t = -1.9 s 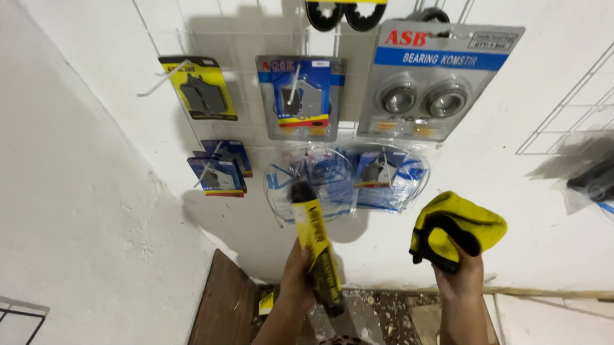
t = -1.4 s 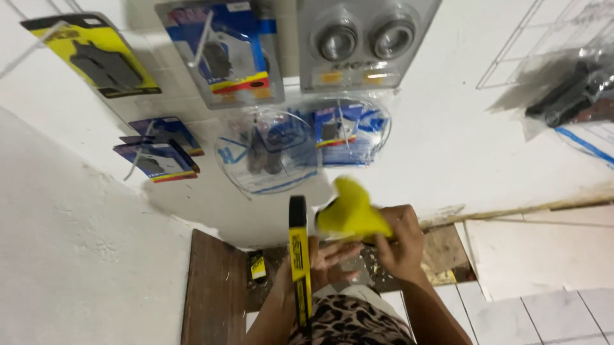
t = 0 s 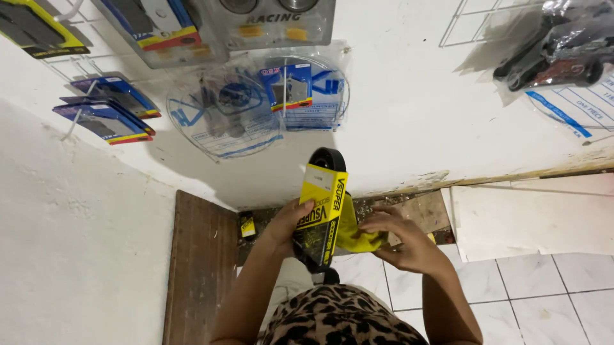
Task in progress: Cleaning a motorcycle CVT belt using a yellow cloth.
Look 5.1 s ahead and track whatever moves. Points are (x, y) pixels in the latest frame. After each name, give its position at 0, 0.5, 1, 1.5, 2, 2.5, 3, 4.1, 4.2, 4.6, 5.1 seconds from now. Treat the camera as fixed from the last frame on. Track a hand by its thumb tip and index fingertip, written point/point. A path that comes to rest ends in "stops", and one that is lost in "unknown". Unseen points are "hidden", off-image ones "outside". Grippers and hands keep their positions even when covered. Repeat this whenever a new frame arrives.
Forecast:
black CVT belt in yellow sleeve: (320, 213) (326, 232) (320, 234) (298, 220) (299, 210) (297, 212) (306, 226) (309, 232) (307, 232) (316, 215) (318, 208)
yellow cloth with black trim: (357, 233) (357, 259) (350, 212) (333, 208) (334, 212) (330, 205) (338, 213) (340, 240) (340, 233) (325, 210) (321, 229)
left hand: (311, 205)/(323, 205) (316, 221)/(323, 221) (314, 238)/(324, 224) (289, 218)/(298, 214) (289, 208)/(297, 207) (287, 210)/(298, 204) (295, 228)/(306, 215) (295, 231)/(304, 228) (294, 228)/(304, 227) (306, 232)/(314, 214) (295, 225)/(325, 229)
right hand: (372, 249)/(363, 230) (339, 239)/(337, 223) (338, 199)/(348, 191) (336, 227)/(333, 210) (341, 229)/(342, 215) (345, 227)/(353, 201) (334, 216)/(342, 200) (330, 231)/(326, 228) (332, 216)/(327, 215) (321, 228)/(310, 211) (313, 244)/(309, 233)

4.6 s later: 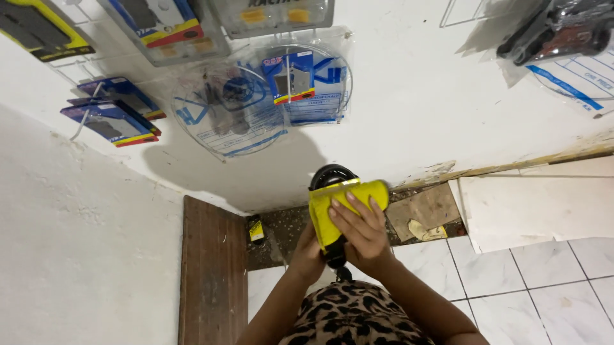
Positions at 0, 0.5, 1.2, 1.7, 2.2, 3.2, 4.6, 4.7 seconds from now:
black CVT belt in yellow sleeve: (332, 213) (334, 206) (336, 208) (337, 210) (338, 226) (337, 215) (318, 200) (317, 201)
yellow cloth with black trim: (343, 207) (339, 227) (335, 234) (340, 217) (352, 193) (347, 207) (315, 220) (315, 221)
left hand: (324, 231)/(329, 212) (312, 224)/(342, 227) (319, 227)/(339, 231) (323, 234)/(339, 224) (321, 231)/(340, 233) (324, 228)/(336, 244) (301, 225)/(322, 215) (298, 225)/(319, 215)
right hand: (340, 225)/(328, 209) (332, 242)/(327, 231) (331, 255)/(318, 241) (338, 246)/(321, 225) (348, 214)/(336, 192) (349, 238)/(328, 211) (313, 242)/(293, 228) (317, 237)/(298, 225)

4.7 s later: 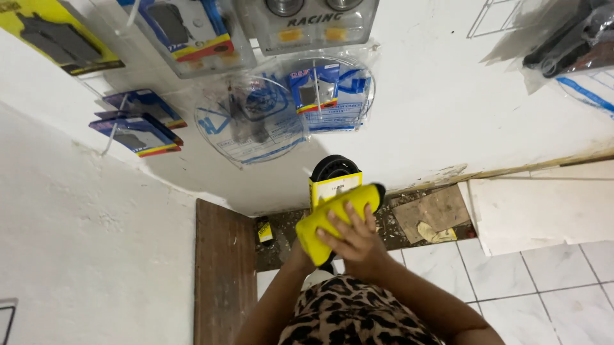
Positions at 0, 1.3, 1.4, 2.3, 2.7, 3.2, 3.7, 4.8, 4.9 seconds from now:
black CVT belt in yellow sleeve: (335, 199) (322, 197) (335, 209) (342, 213) (334, 210) (323, 212) (313, 197) (320, 201) (333, 219)
yellow cloth with black trim: (337, 220) (322, 222) (342, 194) (351, 192) (341, 188) (326, 199) (315, 222) (322, 236) (340, 213)
left hand: (316, 223)/(336, 213) (305, 211)/(326, 200) (311, 219)/(330, 209) (321, 219)/(335, 209) (310, 224)/(326, 213) (298, 221)/(320, 217) (293, 222)/(313, 216) (292, 216)/(316, 212) (316, 227)/(334, 235)
right hand: (339, 236)/(320, 225) (323, 234)/(302, 232) (339, 212)/(319, 203) (341, 218)/(323, 200) (330, 207)/(312, 193) (327, 217)/(302, 205) (314, 239)/(294, 230) (320, 255)/(306, 243) (326, 231)/(325, 214)

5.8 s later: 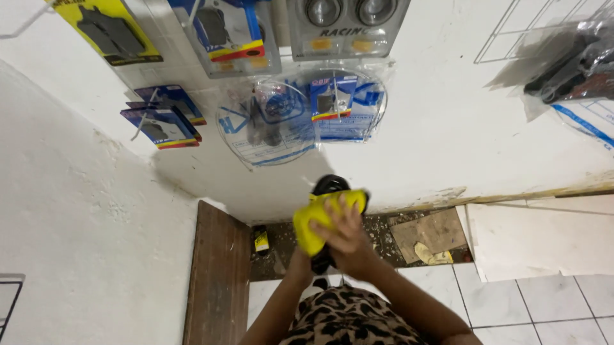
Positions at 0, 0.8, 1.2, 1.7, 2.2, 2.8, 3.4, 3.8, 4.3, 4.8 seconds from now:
black CVT belt in yellow sleeve: (328, 222) (309, 209) (344, 205) (336, 202) (330, 200) (333, 202) (321, 202) (317, 242) (334, 218) (334, 211)
yellow cloth with black trim: (328, 218) (310, 254) (333, 233) (333, 230) (337, 227) (338, 229) (379, 273) (396, 250) (383, 216) (351, 234)
left hand: (290, 227)/(315, 223) (285, 216)/(308, 215) (311, 218)/(332, 214) (315, 212)/(339, 213) (308, 203)/(329, 205) (304, 213)/(321, 214) (294, 204)/(317, 202) (300, 239)/(318, 243) (315, 232)/(322, 226) (318, 232)/(316, 224)
right hand: (321, 236)/(308, 223) (309, 271)/(296, 260) (330, 251)/(312, 238) (330, 244)/(313, 237) (337, 244)/(319, 231) (337, 243)/(321, 233) (374, 292)/(369, 266) (407, 273)/(403, 244) (381, 230)/(377, 218) (352, 256)/(337, 246)

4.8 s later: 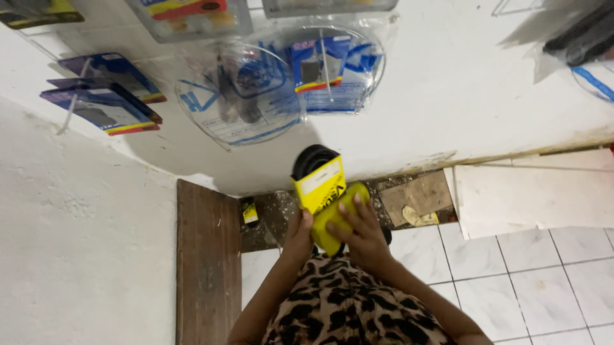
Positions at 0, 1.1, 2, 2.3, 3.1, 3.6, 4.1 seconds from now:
black CVT belt in yellow sleeve: (320, 188) (302, 177) (321, 181) (316, 181) (325, 198) (324, 195) (335, 207)
yellow cloth with black trim: (340, 218) (322, 226) (330, 200) (317, 219) (345, 183) (320, 207) (343, 176)
left hand: (303, 212)/(301, 201) (278, 191)/(309, 189) (323, 224)/(323, 208) (306, 199)/(332, 199) (336, 229)/(323, 203) (337, 234)/(335, 223) (336, 242)/(335, 213)
right hand: (341, 241)/(325, 231) (325, 246)/(307, 242) (325, 219)/(308, 214) (322, 229)/(301, 228) (349, 198)/(335, 188) (318, 220)/(302, 221) (331, 189)/(318, 185)

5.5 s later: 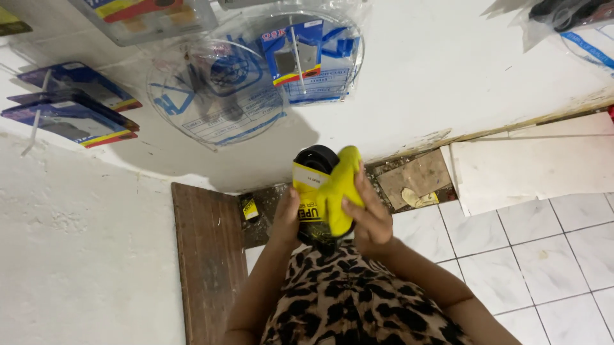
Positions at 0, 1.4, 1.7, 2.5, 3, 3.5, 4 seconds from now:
black CVT belt in yellow sleeve: (314, 198) (314, 194) (294, 183) (286, 177) (286, 177) (310, 198) (266, 183)
yellow cloth with black trim: (340, 192) (328, 197) (319, 216) (315, 222) (312, 219) (319, 194) (317, 242)
left hand: (290, 193)/(307, 185) (293, 191)/(304, 182) (280, 187)/(290, 176) (272, 182)/(285, 175) (268, 181)/(282, 172) (288, 194)/(297, 185) (245, 182)/(267, 177)
right hand: (341, 209)/(334, 201) (340, 219)/(320, 209) (331, 236)/(315, 229) (329, 239)/(313, 230) (328, 232)/(311, 227) (336, 207)/(318, 201) (339, 250)/(315, 245)

